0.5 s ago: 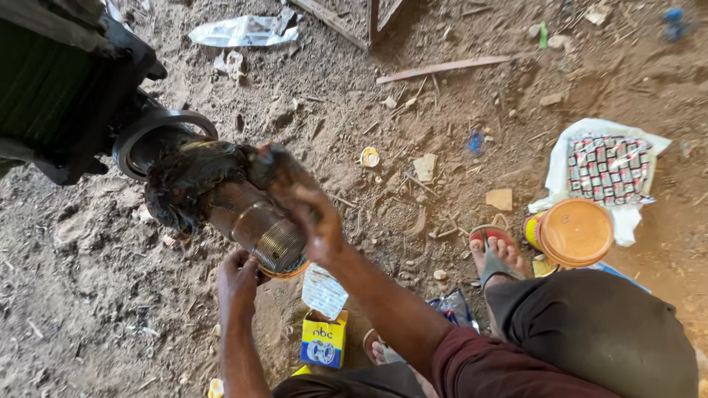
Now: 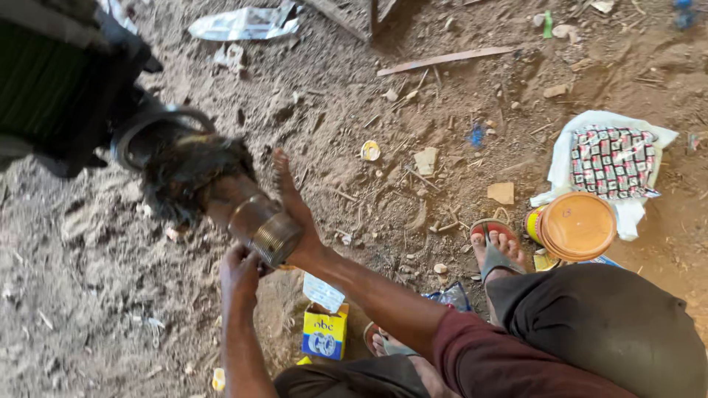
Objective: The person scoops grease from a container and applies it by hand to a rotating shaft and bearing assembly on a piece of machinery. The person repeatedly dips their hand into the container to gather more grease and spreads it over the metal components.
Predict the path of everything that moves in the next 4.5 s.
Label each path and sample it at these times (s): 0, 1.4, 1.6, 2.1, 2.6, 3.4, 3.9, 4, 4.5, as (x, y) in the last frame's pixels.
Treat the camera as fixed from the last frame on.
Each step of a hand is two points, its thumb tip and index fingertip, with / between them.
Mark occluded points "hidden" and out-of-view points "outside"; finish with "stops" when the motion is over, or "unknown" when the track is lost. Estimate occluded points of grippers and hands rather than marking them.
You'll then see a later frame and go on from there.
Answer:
lump of dark grease: hidden hidden hidden hidden (311, 232) (205, 145) (193, 137) (209, 136) (224, 122)
left hand: (260, 248)/(262, 246) (302, 258)/(306, 250) (310, 262)/(311, 248) (315, 265)/(315, 247) (284, 257)/(282, 253) (116, 330)/(94, 317) (92, 370)/(78, 353) (97, 357)/(82, 339) (111, 339)/(102, 321)
right hand: (257, 228)/(265, 198) (347, 292)/(326, 273) (351, 298)/(336, 276) (356, 291)/(349, 274) (285, 239)/(296, 244) (141, 203)/(149, 176) (229, 201)/(130, 186) (244, 182)/(192, 179) (273, 101)/(233, 86)

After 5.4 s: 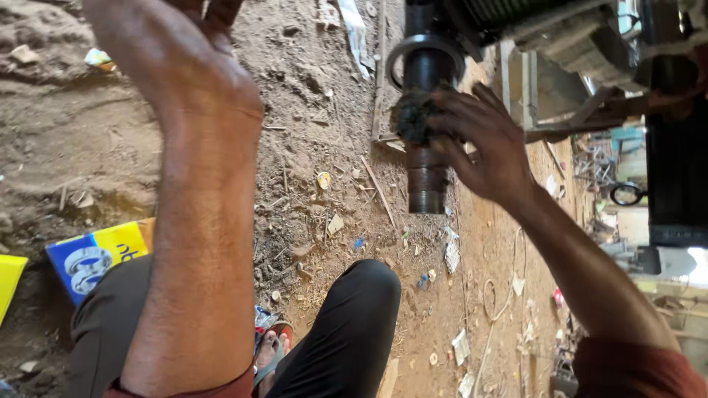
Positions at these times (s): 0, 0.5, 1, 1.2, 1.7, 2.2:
lump of dark grease: (420, 117) (435, 117) (435, 117) (435, 117) (435, 117) hidden
right hand: (427, 149)/(424, 120) (395, 172)/(398, 142) (355, 159)/(327, 144) (364, 132)/(352, 104) (382, 152)/(363, 122) (411, 171)/(380, 140)

